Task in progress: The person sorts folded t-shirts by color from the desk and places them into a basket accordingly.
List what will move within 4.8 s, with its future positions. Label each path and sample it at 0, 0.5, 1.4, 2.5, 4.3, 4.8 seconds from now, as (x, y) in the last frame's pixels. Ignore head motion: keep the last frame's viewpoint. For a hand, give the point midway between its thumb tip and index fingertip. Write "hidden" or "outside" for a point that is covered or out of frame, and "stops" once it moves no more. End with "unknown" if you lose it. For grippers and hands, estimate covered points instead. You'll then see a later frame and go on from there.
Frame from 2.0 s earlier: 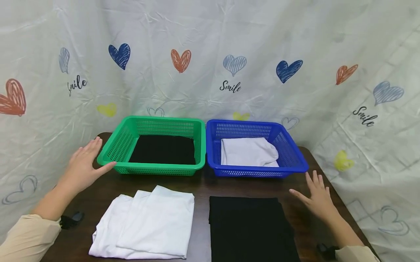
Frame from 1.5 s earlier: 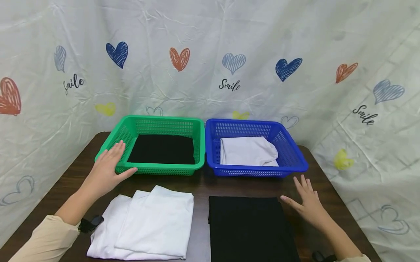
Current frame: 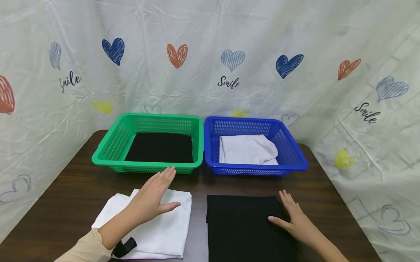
left hand: (183, 188) (198, 201) (209, 221) (214, 219) (220, 218) (226, 220)
right hand: (280, 205) (279, 209) (281, 211) (291, 207) (279, 221) (279, 220)

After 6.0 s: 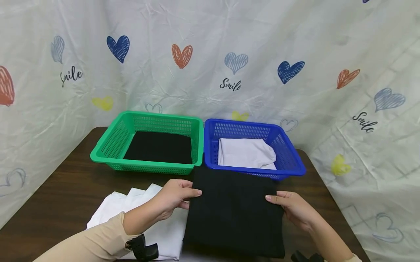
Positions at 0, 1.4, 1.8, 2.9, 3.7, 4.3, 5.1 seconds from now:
folded black t-shirt: (236, 211) (203, 151) (193, 139) (169, 120) (160, 122) (158, 133) (159, 140)
left hand: (207, 192) (176, 132) (167, 120) (145, 104) (138, 106) (139, 119) (141, 126)
right hand: (270, 199) (240, 140) (227, 130) (201, 110) (193, 115) (192, 124) (195, 132)

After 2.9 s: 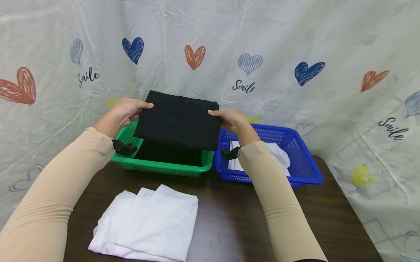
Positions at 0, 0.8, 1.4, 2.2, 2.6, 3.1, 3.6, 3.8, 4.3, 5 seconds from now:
folded black t-shirt: (180, 122) (172, 123) (169, 134) (170, 141) (171, 143) (170, 145) stops
left hand: (157, 105) (150, 106) (151, 119) (153, 127) (153, 131) stops
right hand: (213, 112) (204, 117) (203, 126) (206, 134) (205, 138) (202, 139) (202, 137) (202, 138) (204, 137) (208, 140)

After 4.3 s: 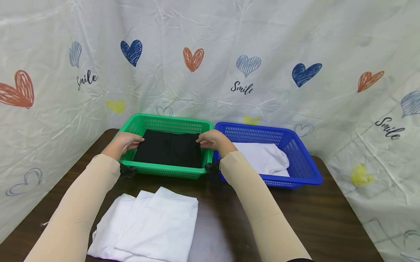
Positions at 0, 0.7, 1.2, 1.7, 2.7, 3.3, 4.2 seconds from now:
left hand: (147, 138) (135, 140) (137, 144) (134, 152) (114, 185) (104, 204) (102, 220)
right hand: (203, 139) (208, 141) (211, 150) (204, 157) (214, 198) (209, 222) (205, 225)

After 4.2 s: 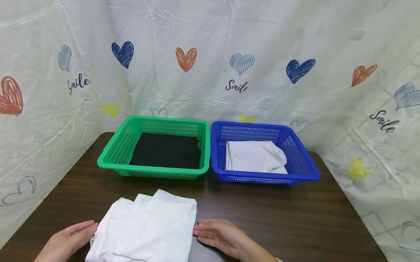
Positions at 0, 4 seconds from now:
left hand: (99, 225) (126, 222)
right hand: (203, 226) (184, 215)

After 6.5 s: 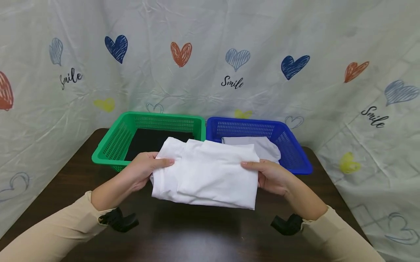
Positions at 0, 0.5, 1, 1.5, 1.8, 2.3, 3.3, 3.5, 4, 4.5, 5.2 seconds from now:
folded white t-shirt: (206, 174) (224, 162) (233, 153) (240, 144) (245, 141) (250, 136) (253, 142) (252, 145) (251, 148) stops
left hand: (179, 161) (196, 151) (207, 143) (215, 134) (220, 131) (225, 127) (229, 134) (229, 137) (231, 141) (231, 145) (230, 146)
right hand: (246, 163) (259, 152) (267, 144) (274, 136) (277, 133) (281, 130) (280, 134) (279, 137) (278, 139) (277, 143) (280, 141)

